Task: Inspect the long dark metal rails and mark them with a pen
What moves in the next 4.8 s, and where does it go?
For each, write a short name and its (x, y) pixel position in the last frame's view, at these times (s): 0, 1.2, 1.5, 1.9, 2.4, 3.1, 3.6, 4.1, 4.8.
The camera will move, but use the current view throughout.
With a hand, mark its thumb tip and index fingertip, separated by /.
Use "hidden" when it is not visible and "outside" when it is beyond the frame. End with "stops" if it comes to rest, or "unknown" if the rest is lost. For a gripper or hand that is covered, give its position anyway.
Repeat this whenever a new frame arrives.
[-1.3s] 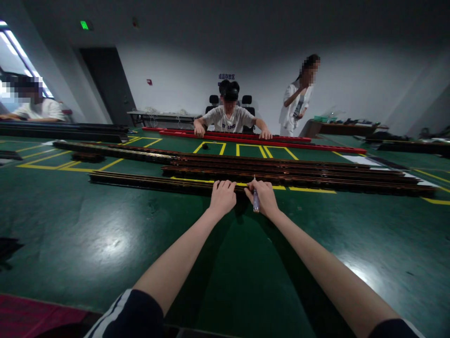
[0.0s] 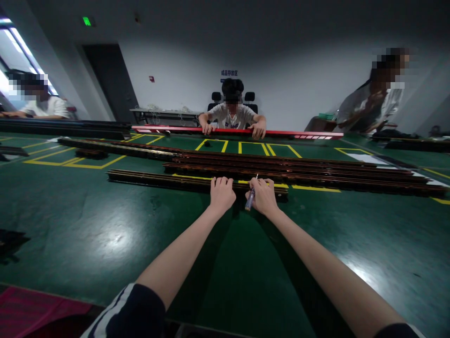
bundle of long dark metal rails: (197, 185) (207, 186) (217, 188) (220, 188) (230, 189) (240, 191) (252, 192) (264, 193) (276, 196)

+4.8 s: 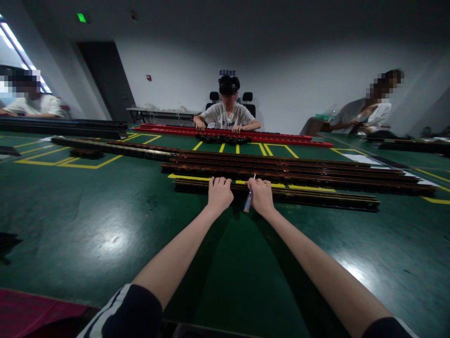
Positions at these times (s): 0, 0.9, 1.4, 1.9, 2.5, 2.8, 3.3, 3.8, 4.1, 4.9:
bundle of long dark metal rails: (273, 195) (286, 196) (287, 197) (294, 200) (296, 201) (295, 200) (303, 201) (309, 201) stops
right hand: (254, 192)/(247, 190) (253, 191)/(247, 190) (248, 192)/(247, 190) (250, 195)/(248, 191) (249, 195)/(246, 192) (241, 194)/(245, 192) (247, 195)/(245, 192) (252, 194)/(246, 193) (245, 194)/(245, 193) (245, 194)/(244, 194)

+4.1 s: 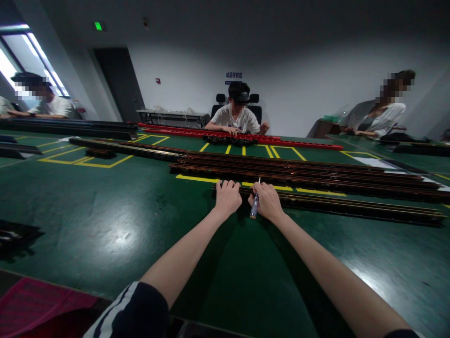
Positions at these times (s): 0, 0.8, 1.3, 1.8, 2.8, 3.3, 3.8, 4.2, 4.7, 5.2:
bundle of long dark metal rails: (317, 204) (317, 204) (322, 208) (326, 207) (323, 207) (319, 206) stops
marking pen: (255, 203) (254, 204) (255, 203) (255, 203) (263, 196) (254, 174) (253, 168) (248, 170) (245, 173) (245, 172)
left hand: (237, 191)/(240, 189) (237, 191)/(240, 190) (239, 192)/(241, 190) (224, 179)/(228, 181) (216, 181)/(218, 193) stops
right hand: (252, 196)/(252, 195) (252, 196)/(251, 196) (254, 197)/(251, 196) (253, 197)/(252, 196) (256, 191)/(257, 191) (241, 177)/(241, 177) (236, 164)/(234, 174) (231, 174)/(236, 177) (229, 177)/(231, 178) (229, 176)/(231, 180)

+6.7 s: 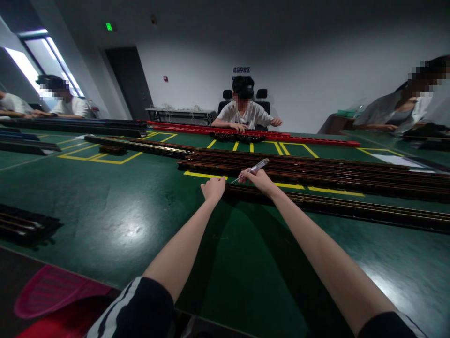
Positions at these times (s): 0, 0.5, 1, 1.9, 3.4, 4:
marking pen: (253, 170) (253, 170) (254, 169) (262, 170) (263, 169) (259, 170)
right hand: (239, 172)/(239, 178) (238, 173)/(239, 178) (238, 172)/(240, 178) (246, 172)/(249, 179) (248, 171)/(250, 178) (245, 173)/(247, 178)

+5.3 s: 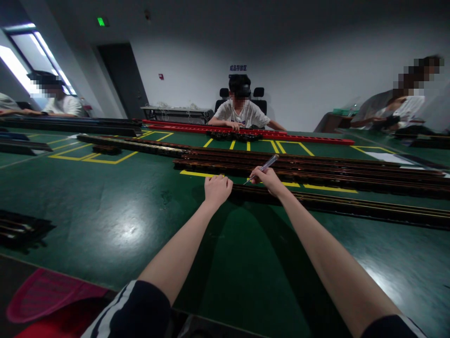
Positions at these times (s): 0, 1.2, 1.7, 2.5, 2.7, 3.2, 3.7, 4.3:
bundle of long dark metal rails: (321, 204) (317, 203) (314, 203) (312, 203) (312, 203) (306, 201) stops
left hand: (229, 178)/(229, 187) (230, 180)/(228, 187) (225, 178)/(224, 185) (225, 178)/(223, 185) (226, 178)/(223, 185) (220, 177)/(218, 183) (227, 179)/(226, 184) (230, 180)/(228, 186)

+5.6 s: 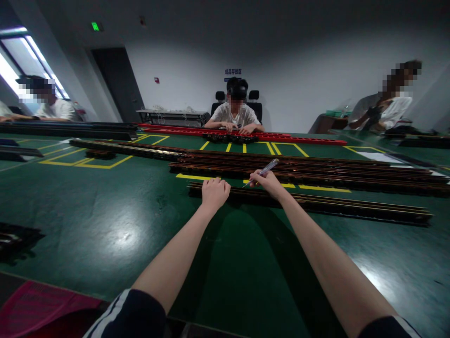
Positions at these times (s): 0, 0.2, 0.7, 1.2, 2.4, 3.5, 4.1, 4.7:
bundle of long dark metal rails: (300, 202) (300, 202) (301, 202) (299, 202) (289, 201) (283, 200) stops

